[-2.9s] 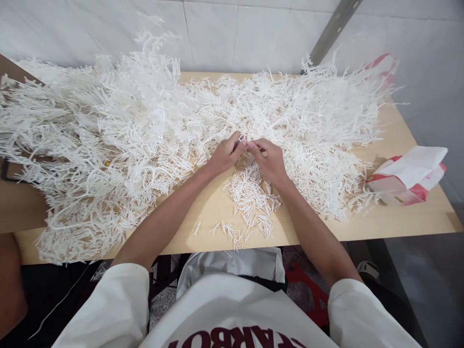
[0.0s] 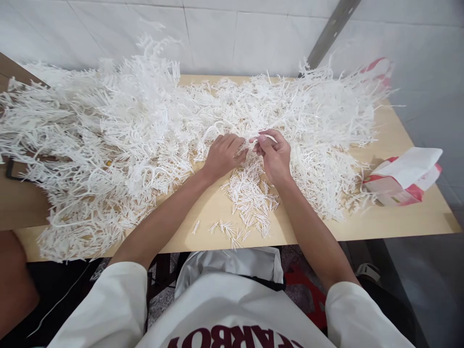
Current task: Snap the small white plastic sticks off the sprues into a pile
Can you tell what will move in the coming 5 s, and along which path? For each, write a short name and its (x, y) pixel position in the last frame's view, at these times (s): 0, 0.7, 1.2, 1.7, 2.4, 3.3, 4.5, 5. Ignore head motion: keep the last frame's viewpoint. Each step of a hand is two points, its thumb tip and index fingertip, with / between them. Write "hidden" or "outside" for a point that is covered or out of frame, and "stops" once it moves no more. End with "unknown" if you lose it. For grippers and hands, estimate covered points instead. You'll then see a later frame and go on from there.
white plastic sprue with sticks: (250, 142) (240, 139) (241, 145) (242, 145) (238, 141) (244, 149) (239, 138) (243, 150)
left hand: (247, 149)/(243, 143) (238, 141)/(238, 143) (247, 151)/(245, 149) (248, 151)/(244, 156) (245, 145)/(244, 146) (246, 150)/(244, 149) (241, 139)/(240, 134) (248, 150)/(244, 150)
right hand: (262, 136)/(256, 133) (253, 142)/(251, 139) (249, 144)/(252, 144) (248, 146)/(250, 147) (244, 148)/(241, 145) (248, 151)/(243, 153) (263, 137)/(257, 130) (266, 134)/(259, 139)

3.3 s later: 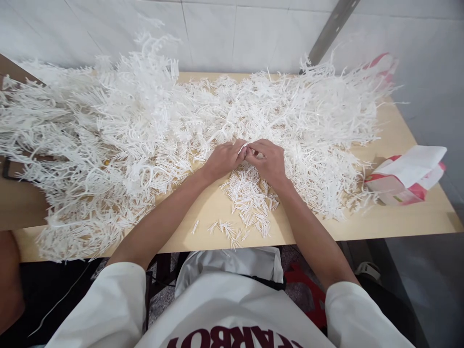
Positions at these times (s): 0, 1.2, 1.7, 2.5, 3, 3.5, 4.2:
white plastic sprue with sticks: (244, 148) (238, 137) (242, 148) (251, 152) (240, 142) (245, 155) (238, 143)
left hand: (246, 149)/(243, 148) (240, 137)/(239, 133) (248, 149)/(243, 149) (247, 154)/(250, 147) (245, 143)/(243, 142) (248, 158)/(249, 155) (241, 140)/(243, 139)
right hand: (247, 150)/(243, 152) (263, 136)/(256, 129) (266, 133)/(259, 138) (279, 130)/(270, 130) (254, 139)/(251, 141) (276, 128)/(268, 139) (256, 137)/(249, 140)

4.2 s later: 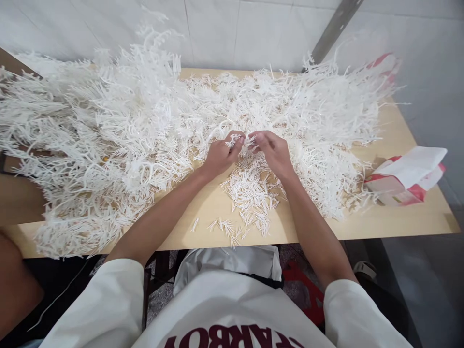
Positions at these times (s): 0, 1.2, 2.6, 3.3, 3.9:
white plastic sprue with sticks: (239, 141) (236, 137) (239, 151) (238, 145) (240, 153)
left hand: (243, 138)/(244, 137) (240, 134)/(244, 136) (243, 147)/(241, 148) (247, 144)/(245, 144) (245, 151)/(245, 149)
right hand: (258, 135)/(250, 138) (248, 143)/(248, 139) (248, 146)/(243, 148) (250, 140)/(243, 143) (255, 146)/(254, 156)

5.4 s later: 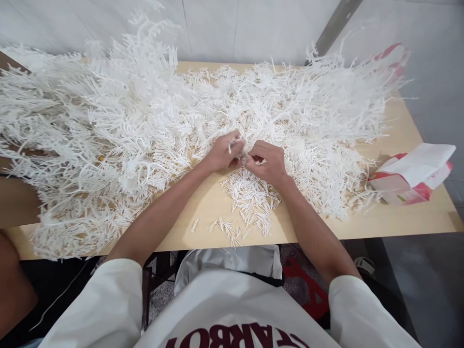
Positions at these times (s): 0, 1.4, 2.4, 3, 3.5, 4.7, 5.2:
white plastic sprue with sticks: (237, 147) (229, 133) (228, 132) (229, 134) (236, 132) (299, 132) (281, 135)
left hand: (249, 138)/(241, 147) (240, 128)/(241, 132) (238, 127)/(241, 131) (244, 131)/(242, 135) (246, 135)/(246, 138) (240, 132)/(235, 134) (254, 151)/(253, 138)
right hand: (248, 157)/(250, 167) (251, 140)/(247, 131) (243, 143)/(248, 155) (252, 144)/(248, 133) (260, 134)/(257, 133) (323, 119)/(310, 121) (296, 127)/(282, 118)

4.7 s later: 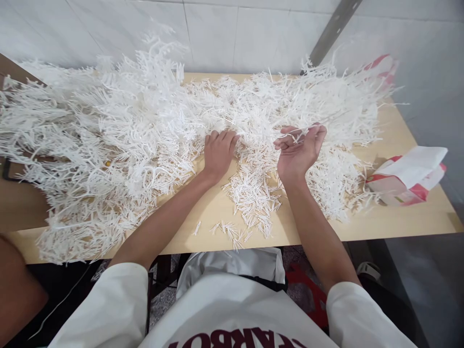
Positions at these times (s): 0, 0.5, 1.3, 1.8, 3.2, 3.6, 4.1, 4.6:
white plastic sprue with sticks: (296, 136) (279, 140) (272, 156) (277, 147) hidden hidden hidden hidden
white plastic sprue with sticks: hidden hidden (234, 130) (236, 136) (251, 141) (246, 143) (246, 148) (240, 143)
left hand: (240, 137)/(236, 139) (254, 155)/(253, 143) (237, 133)/(231, 127) (239, 137)/(228, 120) (235, 138)/(245, 126) (247, 144)/(247, 140) (250, 149)/(245, 150) (245, 139)/(243, 144)
right hand: (318, 125)/(306, 126) (293, 132)/(280, 124) (260, 150)/(258, 155) (323, 125)/(270, 138) (257, 142)/(260, 131) (250, 148)/(249, 136) (250, 151)/(251, 151) (256, 149)/(249, 140)

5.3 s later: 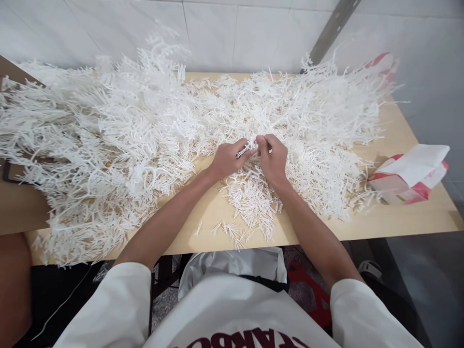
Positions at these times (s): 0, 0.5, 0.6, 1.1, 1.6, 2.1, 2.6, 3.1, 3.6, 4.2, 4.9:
white plastic sprue with sticks: (249, 146) (249, 140) (249, 139) (253, 146) (248, 140) (247, 148) (244, 141) (243, 150) (243, 139) (234, 144) (248, 150)
right hand: (260, 137)/(256, 148) (286, 129)/(277, 120) (264, 137)/(260, 127) (262, 138)/(262, 150) (263, 137)/(259, 132) (258, 146)/(262, 159) (257, 142)/(252, 141) (254, 149)/(257, 160) (254, 145)/(248, 144) (254, 149)/(255, 162) (255, 141)/(255, 150)

